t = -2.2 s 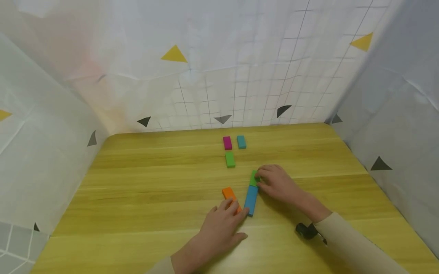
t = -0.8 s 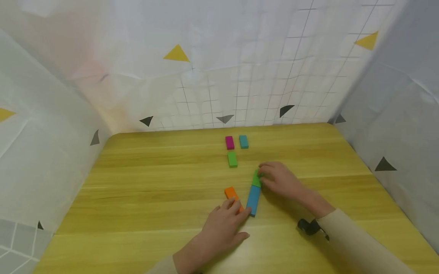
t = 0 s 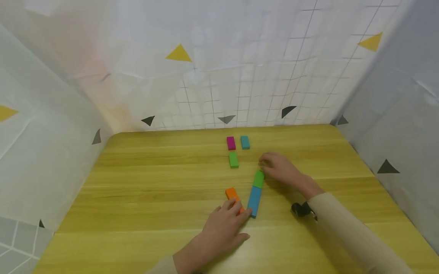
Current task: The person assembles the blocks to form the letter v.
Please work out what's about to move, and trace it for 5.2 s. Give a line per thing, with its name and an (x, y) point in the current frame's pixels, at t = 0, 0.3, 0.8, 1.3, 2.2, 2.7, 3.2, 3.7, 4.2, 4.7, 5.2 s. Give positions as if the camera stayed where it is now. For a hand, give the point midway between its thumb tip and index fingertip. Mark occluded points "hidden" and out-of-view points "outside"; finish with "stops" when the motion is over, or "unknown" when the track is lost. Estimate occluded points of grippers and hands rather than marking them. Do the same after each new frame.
small teal block: (245, 142) (245, 142) (245, 142) (245, 142) (244, 142) (244, 142) (245, 143) (245, 144) (248, 142) (253, 145) (256, 150)
right hand: (264, 165) (263, 162) (263, 157) (257, 146) (251, 145) (251, 146) (252, 145) (251, 145) (253, 144) (258, 148) (262, 153)

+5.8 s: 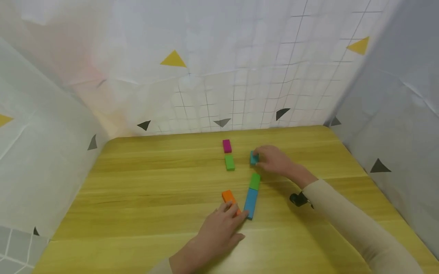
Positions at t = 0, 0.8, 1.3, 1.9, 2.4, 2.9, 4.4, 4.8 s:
right hand: (259, 161) (263, 164) (263, 167) stops

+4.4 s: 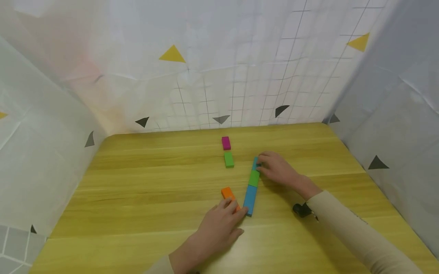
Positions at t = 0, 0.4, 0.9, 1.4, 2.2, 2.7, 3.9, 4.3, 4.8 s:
left hand: (250, 220) (250, 218) (249, 211) (247, 211) (239, 197) (230, 184) (230, 168) (231, 164) (233, 162)

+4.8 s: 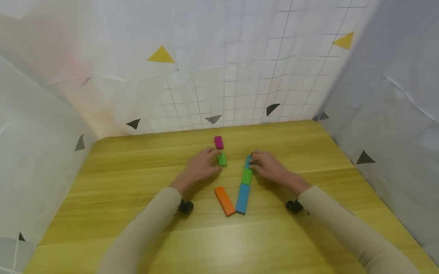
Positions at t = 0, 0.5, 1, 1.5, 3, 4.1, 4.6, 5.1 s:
small green block: (222, 159) (221, 159) (222, 158) (222, 158) (220, 153) (216, 156) (216, 159) (213, 164)

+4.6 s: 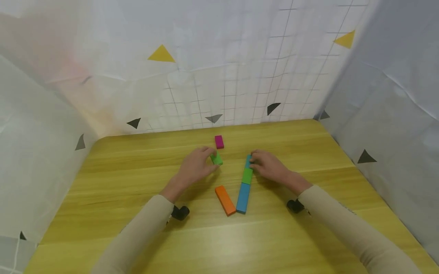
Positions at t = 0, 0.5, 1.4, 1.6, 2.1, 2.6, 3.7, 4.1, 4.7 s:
small green block: (216, 158) (214, 163) (214, 169) (214, 170) (214, 174) (214, 176) stops
left hand: (222, 162) (220, 166) (219, 173) (219, 175) (218, 178) stops

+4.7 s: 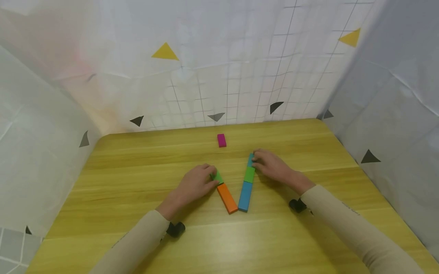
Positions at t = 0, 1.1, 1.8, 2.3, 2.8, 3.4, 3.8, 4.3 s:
left hand: (221, 180) (222, 181) (220, 178) (219, 172) (218, 164) (220, 159) (220, 156) (219, 150)

